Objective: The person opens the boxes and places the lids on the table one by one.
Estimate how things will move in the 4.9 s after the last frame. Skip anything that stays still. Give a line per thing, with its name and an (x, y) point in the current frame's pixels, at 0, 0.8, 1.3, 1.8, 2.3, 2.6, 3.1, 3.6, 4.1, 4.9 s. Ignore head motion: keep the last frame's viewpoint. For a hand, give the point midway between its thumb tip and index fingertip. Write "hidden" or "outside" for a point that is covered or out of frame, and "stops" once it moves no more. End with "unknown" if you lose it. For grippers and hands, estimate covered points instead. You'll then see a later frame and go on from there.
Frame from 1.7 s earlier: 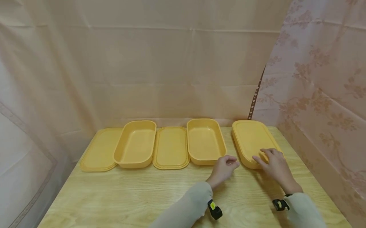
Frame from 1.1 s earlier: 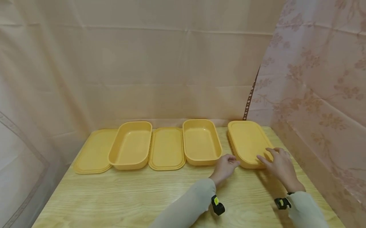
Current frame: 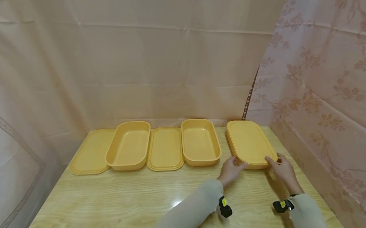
yellow plastic box: (252, 166) (253, 166) (252, 166) (251, 167) (248, 167) (246, 167) (244, 168) stops
yellow plastic lid: (251, 142) (251, 142) (251, 142) (249, 143) (246, 142) (243, 143) (241, 144) stops
left hand: (242, 160) (240, 157) (240, 157) (238, 157) (234, 157) (232, 158) (229, 158) stops
right hand: (273, 154) (273, 156) (272, 157) (271, 157) (267, 157) (264, 157) (261, 158) stops

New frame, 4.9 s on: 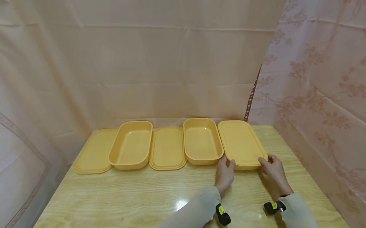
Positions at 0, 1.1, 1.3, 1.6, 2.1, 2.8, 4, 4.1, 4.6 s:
yellow plastic box: (245, 167) (235, 161) stops
yellow plastic lid: (242, 142) (240, 143) (240, 143) (240, 143) (241, 142) (241, 143) (241, 138) (242, 137) (244, 135)
right hand: (263, 156) (253, 158) (251, 159) (249, 161) (244, 164) (244, 166) (246, 161) (246, 160) (252, 157)

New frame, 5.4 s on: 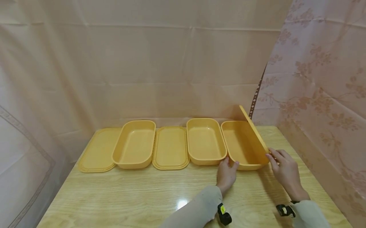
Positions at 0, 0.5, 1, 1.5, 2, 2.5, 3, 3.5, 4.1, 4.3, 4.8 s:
yellow plastic lid: (254, 132) (260, 132) (265, 131) (270, 131) (273, 131) (275, 136) (275, 138) (275, 139) (276, 139) stops
right hand: (268, 153) (273, 151) (279, 150) (286, 148) (290, 149) (292, 152) (291, 152) (288, 154) (288, 158) (287, 159) (287, 163)

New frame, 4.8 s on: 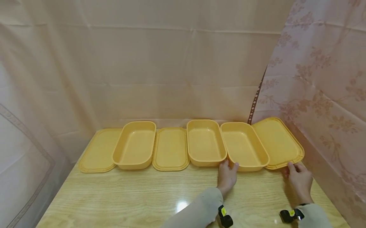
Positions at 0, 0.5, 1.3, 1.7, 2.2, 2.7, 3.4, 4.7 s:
right hand: (287, 165) (290, 167) (290, 172) (288, 172) (288, 173) (287, 174) (283, 172) (276, 161)

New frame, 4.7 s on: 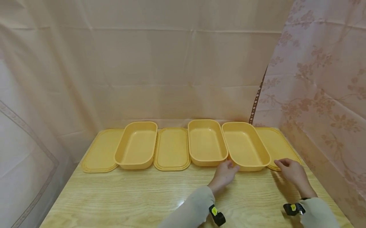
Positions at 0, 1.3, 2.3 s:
left hand: (237, 163) (237, 155) (228, 152)
right hand: (278, 161) (271, 155) (258, 151)

